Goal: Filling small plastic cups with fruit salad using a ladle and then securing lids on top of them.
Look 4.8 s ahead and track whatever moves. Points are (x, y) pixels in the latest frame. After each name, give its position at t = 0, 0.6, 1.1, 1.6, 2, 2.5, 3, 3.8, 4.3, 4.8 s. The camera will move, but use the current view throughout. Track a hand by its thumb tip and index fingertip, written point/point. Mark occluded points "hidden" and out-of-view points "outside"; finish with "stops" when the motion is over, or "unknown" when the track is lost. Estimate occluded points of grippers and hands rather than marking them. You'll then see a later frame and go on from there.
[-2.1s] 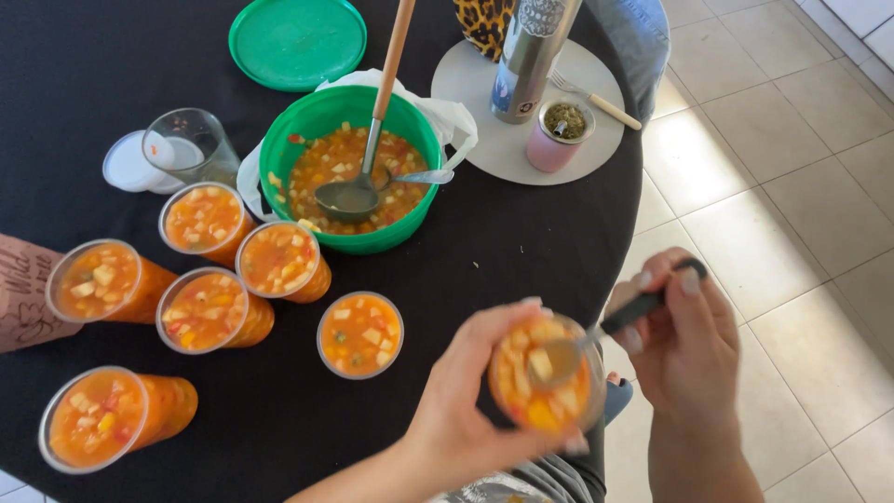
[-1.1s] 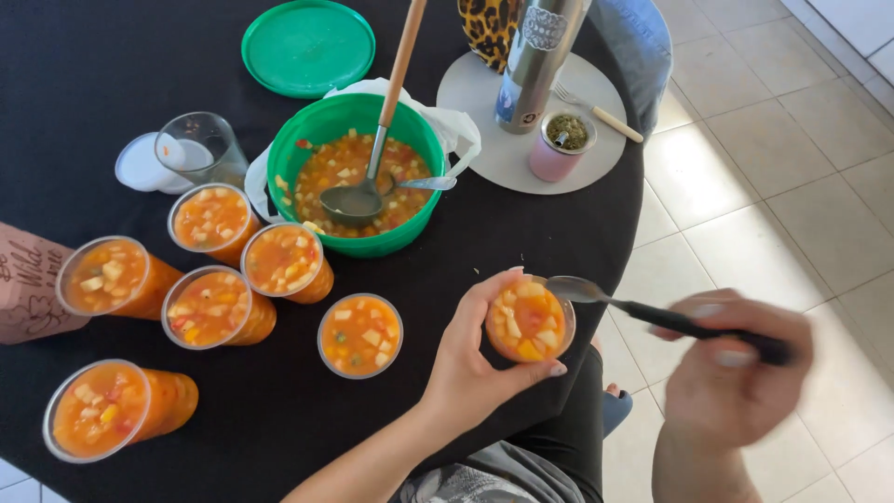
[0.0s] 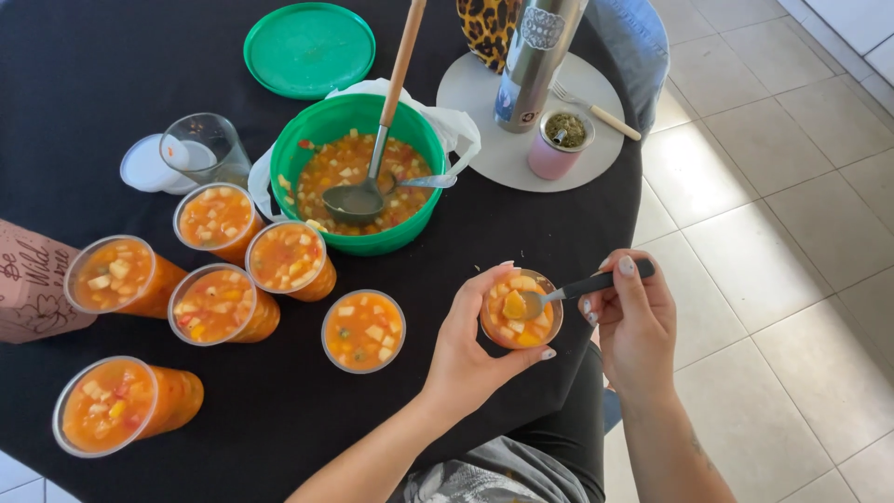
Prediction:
small glass of fruit salad: (520, 310) (561, 431) (558, 436) (528, 323) (511, 302) (509, 302) (516, 315) (576, 406) (531, 235) (508, 223)
black-handled spoon: (580, 286) (674, 369) (778, 379) (640, 312) (574, 309) (560, 284) (578, 285) (845, 364) (647, 229) (542, 206)
left hand: (547, 351)/(510, 270) (586, 423)/(578, 380) (589, 438)/(574, 395) (559, 365)/(518, 274) (541, 342)/(500, 264) (539, 340)/(499, 264) (548, 358)/(506, 272) (599, 405)/(594, 374) (568, 265)/(523, 206) (545, 246)/(491, 191)
right hand: (626, 261)/(605, 272) (731, 303)/(678, 333) (800, 400)/(780, 394) (720, 324)/(702, 306) (604, 321)/(598, 308) (587, 270)/(577, 272) (616, 257)/(598, 270) (807, 395)/(785, 390) (700, 220)/(695, 220) (550, 189)/(547, 193)

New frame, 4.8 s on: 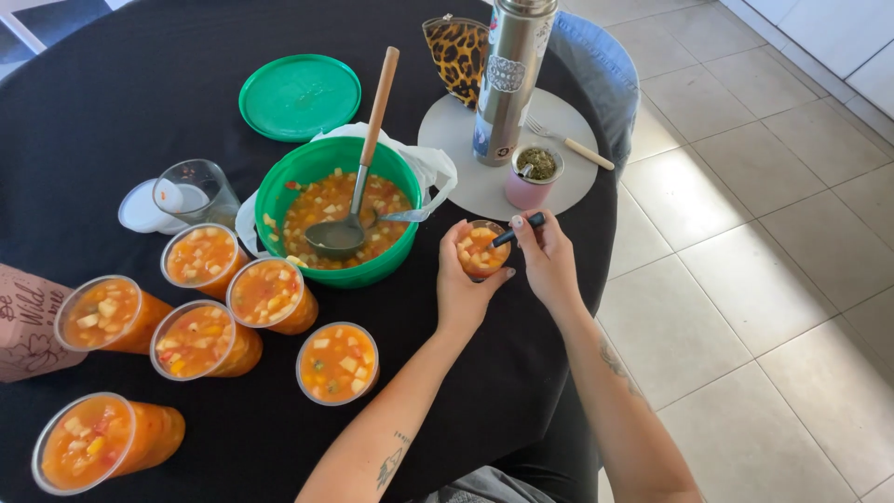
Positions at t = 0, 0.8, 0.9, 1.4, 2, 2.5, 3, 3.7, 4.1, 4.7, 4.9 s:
translucent white plastic lid: (149, 205) (149, 205) (149, 205) (149, 205) (149, 205) (149, 205) (149, 205) (149, 205) (147, 199) (10, 137) outside
left hand: (516, 272)/(464, 220) (392, 473)/(419, 427) (364, 492)/(386, 455) (345, 463)/(319, 487) outside outside (42, 273)/(11, 253) (147, 225)/(157, 154) (152, 219)/(153, 166) (33, 193)/(6, 83) (7, 250)/outside
right hand: (519, 217)/(518, 221) (512, 399)/(538, 334) (487, 445)/(498, 370) (385, 445)/(415, 445) (493, 435)/(491, 434) outside (465, 378)/(460, 328) (455, 352)/(462, 301) (452, 350)/(459, 303) (458, 352)/(452, 349) (474, 339)/(478, 318)

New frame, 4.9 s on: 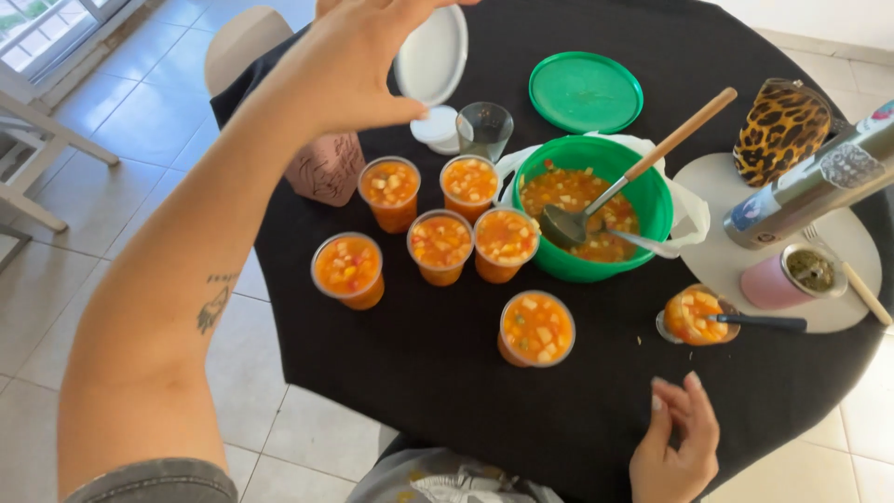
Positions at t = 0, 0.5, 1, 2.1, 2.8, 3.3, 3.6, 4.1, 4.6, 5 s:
translucent white plastic lid: (432, 53) (507, 369) (549, 344) (534, 330) stops
left hand: (424, 118)/(465, 2) (473, 443)/(490, 305) (526, 418)/(528, 310) (514, 363)/(521, 300) (513, 350)/(517, 305) (514, 327)/(523, 304) (510, 317)/(523, 298) (519, 294)/(518, 297) (524, 288)/(518, 305) (524, 289)/(518, 304)
right hand: (662, 393)/(684, 378) (611, 392)/(668, 381) (601, 353)/(675, 329) (572, 328)/(614, 310) (567, 326)/(587, 317) (567, 327)/(567, 314) (564, 325)/(566, 314) (548, 299)/(557, 293) (544, 293)/(543, 304) (543, 294)/(545, 309)

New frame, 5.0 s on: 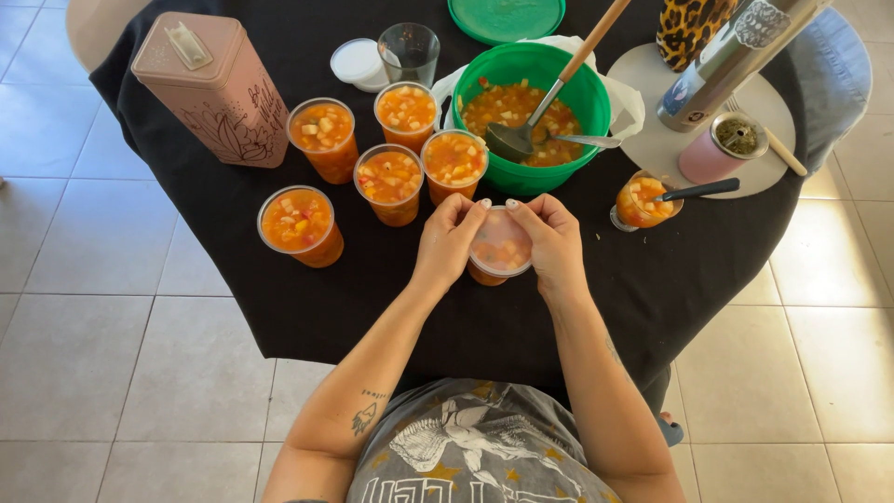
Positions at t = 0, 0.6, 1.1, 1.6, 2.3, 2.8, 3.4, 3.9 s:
plastic cup of fruit salad: (497, 254) (497, 254) (497, 254) (498, 250) (498, 248) (544, 220) stops
translucent white plastic lid: (499, 242) (500, 244) (520, 246) (505, 210) (499, 240) (548, 212) stops
left hand: (486, 202)/(484, 220) (498, 260)/(489, 204) (531, 251)/(538, 201) (562, 282)/(567, 207) (505, 286)/(475, 224) (536, 285)/(492, 202) (356, 118)/(342, 120) (362, 78)/(376, 5)
right hand: (506, 203)/(510, 218) (514, 268)/(551, 215) (532, 282)/(603, 209) (529, 290)/(573, 221) (584, 318)/(603, 284) (564, 324)/(587, 283) (531, 314)/(521, 299) (494, 296)/(497, 279)

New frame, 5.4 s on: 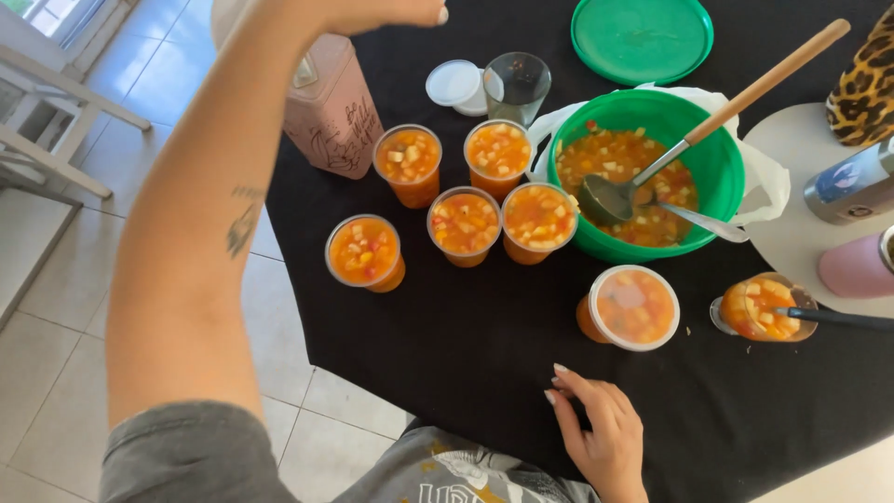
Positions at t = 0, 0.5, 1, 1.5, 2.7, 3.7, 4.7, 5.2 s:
translucent white plastic lid: hidden (443, 356) (470, 334) stops
silver metal spoon: (697, 219) (697, 219) (697, 219) (667, 201) (623, 156) (621, 111) (630, 144) (636, 150)
right hand: (554, 390)/(559, 369) (674, 401)/(693, 390) (720, 148)/(739, 161) (668, 200)/(719, 218) (654, 150)/(643, 157) (648, 107)/(642, 117) (666, 140)/(653, 145) (673, 147)/(662, 151)

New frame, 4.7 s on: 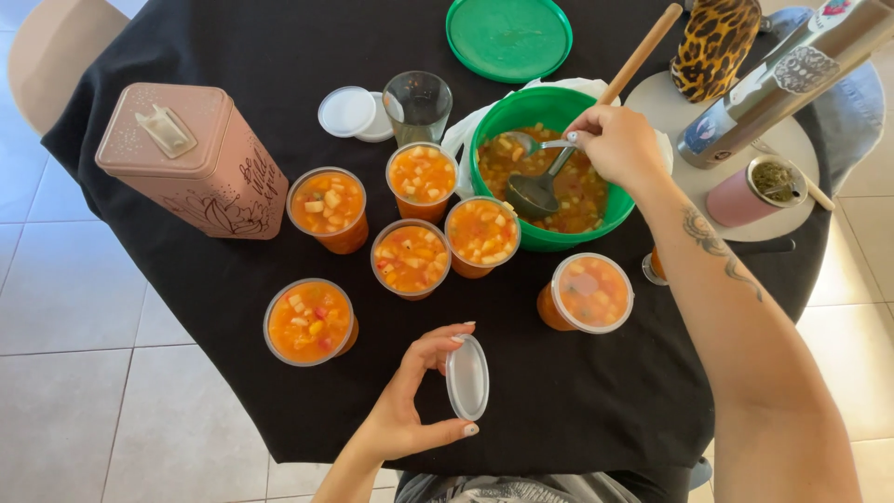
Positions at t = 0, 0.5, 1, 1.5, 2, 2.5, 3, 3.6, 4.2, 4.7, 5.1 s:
silver metal spoon: (548, 144) (557, 150) (531, 216) (527, 230) (527, 229) (531, 222) (531, 211) (633, 175) (607, 188) (612, 193) (612, 193)
right hand: (577, 134)/(566, 141) (588, 141)/(578, 145) (575, 201)/(561, 205) (585, 223)/(558, 226) (589, 211)/(558, 226) (572, 219)/(560, 212) (569, 213)/(559, 204) (659, 184)/(654, 175) (631, 181)/(651, 170) (633, 369)/(655, 322) (649, 444)/(662, 388)

